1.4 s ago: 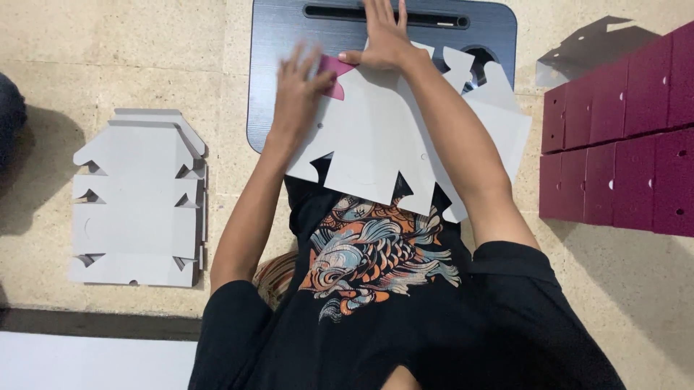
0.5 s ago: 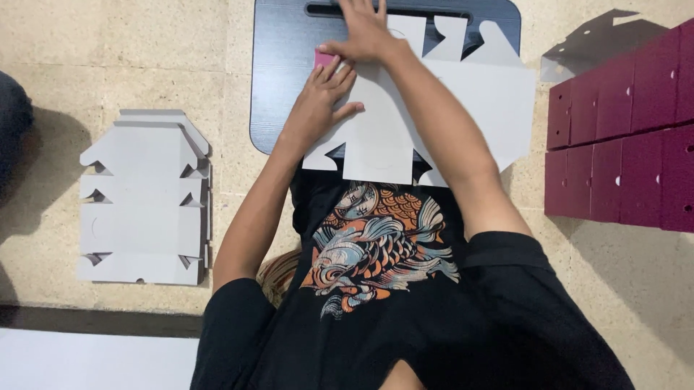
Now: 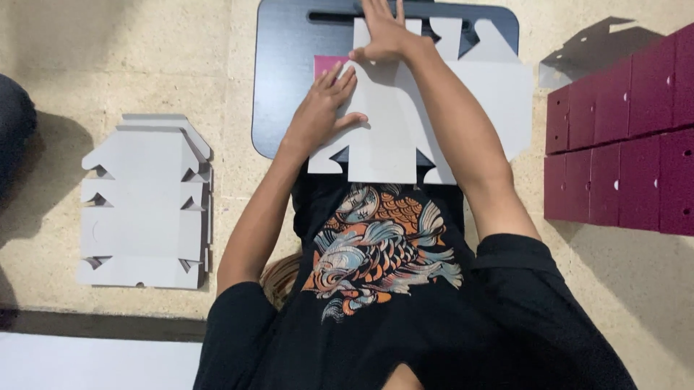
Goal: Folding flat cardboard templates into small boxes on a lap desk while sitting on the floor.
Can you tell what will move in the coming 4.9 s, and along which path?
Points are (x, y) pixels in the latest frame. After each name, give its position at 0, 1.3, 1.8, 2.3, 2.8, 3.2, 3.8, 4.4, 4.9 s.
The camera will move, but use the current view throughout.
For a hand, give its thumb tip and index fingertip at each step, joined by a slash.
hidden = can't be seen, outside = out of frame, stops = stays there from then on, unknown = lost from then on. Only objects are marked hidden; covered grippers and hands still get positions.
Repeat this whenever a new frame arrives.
magenta and white cardboard box template: (412, 104) (413, 102) (417, 100) (417, 102) (414, 95) (412, 87) (408, 74) (405, 74) (415, 67)
left hand: (368, 121)/(356, 73) (371, 125)/(357, 77) (372, 122)/(357, 73) (343, 76)/(332, 62) (352, 68)/(343, 43) (379, 170)/(400, 128) (375, 96)/(371, 76) (388, 99)/(386, 84) (340, 170)/(357, 98)
right hand: (345, 58)/outside (323, 55)/(331, 4) unknown

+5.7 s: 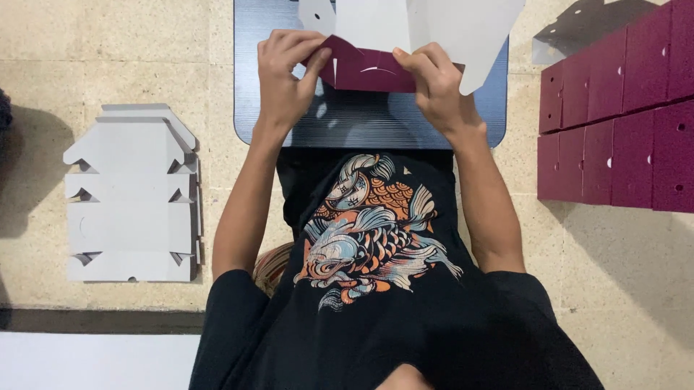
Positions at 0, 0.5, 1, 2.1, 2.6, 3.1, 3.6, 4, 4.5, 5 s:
magenta and white cardboard box template: (393, 43) (394, 40) (397, 49) (356, 79) (351, 65) (349, 44) (351, 35) (353, 31) (361, 31) (361, 25)
left hand: (329, 51)/(331, 46) (348, 45)/(352, 33) (389, 99)/(385, 90) (353, 77)/(356, 74) (326, 150)/(362, 85) (360, 76)/(353, 80) (372, 77)/(362, 80) (374, 72)/(365, 71) (340, 103)/(343, 82) (342, 57)/(329, 50)
right hand: (409, 64)/(396, 54) (403, 62)/(389, 53) (421, 91)/(405, 90) (379, 151)/(366, 155) (371, 160)/(370, 100) (412, 83)/(393, 71) (418, 70)/(422, 64) (411, 63)/(408, 46) (423, 37)/(404, 21) (418, 35)/(411, 22)

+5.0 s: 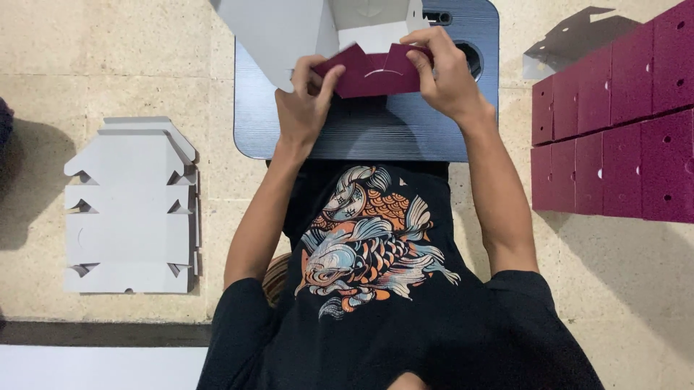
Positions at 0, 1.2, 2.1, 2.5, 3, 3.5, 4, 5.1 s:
magenta and white cardboard box template: (358, 43) (359, 64) (379, 63) (382, 58) (392, 50) (383, 51) (377, 54) (375, 52)
left hand: (340, 73)/(327, 67) (333, 84)/(319, 91) (326, 49)/(327, 33) (300, 5)/outside (338, 37)/(332, 28) (336, 28)/(332, 7) (337, 41)/(320, 30) (337, 99)/(329, 38)
right hand: (412, 52)/(405, 40) (361, 120)/(354, 105) (431, 62)/(441, 42) (468, 20)/outside (448, 15)/outside (442, 18)/outside (426, 37)/(429, 4) (421, 85)/(420, 47)

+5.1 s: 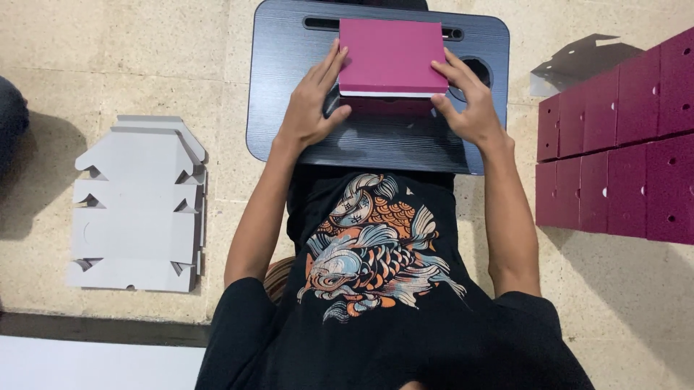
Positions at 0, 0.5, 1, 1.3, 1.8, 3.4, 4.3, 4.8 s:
magenta and white cardboard box template: (390, 65) (389, 67) (389, 71) (389, 71) (389, 70) outside hidden hidden
left hand: (351, 108)/(346, 50) (351, 99)/(349, 63) (349, 109)/(355, 82) (350, 107)/(357, 86) (350, 89)/(330, 40) unknown
right hand: (433, 99)/(433, 62) (430, 100)/(434, 78) (430, 111)/(435, 90) (433, 110)/(432, 94) (452, 61)/(459, 32) outside (684, 76)/outside (673, 82)/outside

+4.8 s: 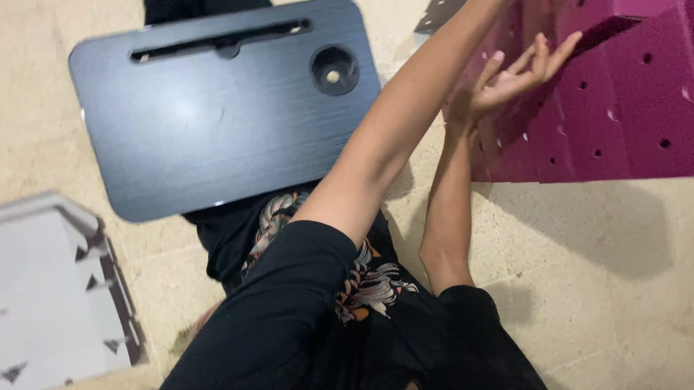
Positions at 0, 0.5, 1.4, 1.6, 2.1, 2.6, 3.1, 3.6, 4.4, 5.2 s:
magenta and white cardboard box template: (49, 298) (49, 298) (49, 298) (45, 313) (43, 303) outside (130, 194) (247, 106) (276, 144) (279, 164)
right hand: (505, 54)/(539, 36) (330, 107)/(320, 96) (287, 107)/(280, 94) (285, 103)/(277, 91) (297, 103)/(290, 90) (301, 104)/(294, 88) (301, 102)/(295, 88) (297, 96)/(305, 50) (305, 65)/(300, 33) (271, 75)/(263, 50)

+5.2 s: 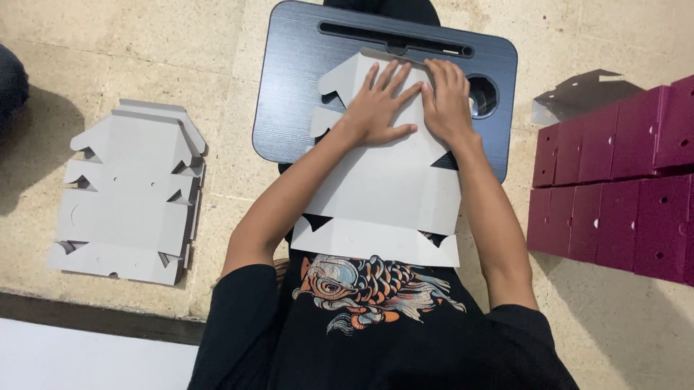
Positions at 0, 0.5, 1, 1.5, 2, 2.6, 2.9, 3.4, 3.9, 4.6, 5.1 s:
left hand: (419, 129)/(423, 82) (401, 97)/(391, 57) (391, 93)/(386, 57) (387, 96)/(388, 58) (373, 91)/(366, 55) (372, 90)/(364, 54) (373, 90)/(364, 54) (374, 91)/(364, 54) (377, 96)/(392, 70) (427, 116)/(437, 89) (405, 94)/(425, 77)
right hand: (425, 83)/(426, 61) (431, 90)/(429, 69) (405, 82)/(403, 68) (389, 78)/(386, 62) (415, 80)/(416, 65) (422, 80)/(426, 64) (424, 83)/(425, 67) (392, 77)/(393, 61) (436, 92)/(439, 69) (484, 86)/(473, 69) (428, 109)/(431, 97)

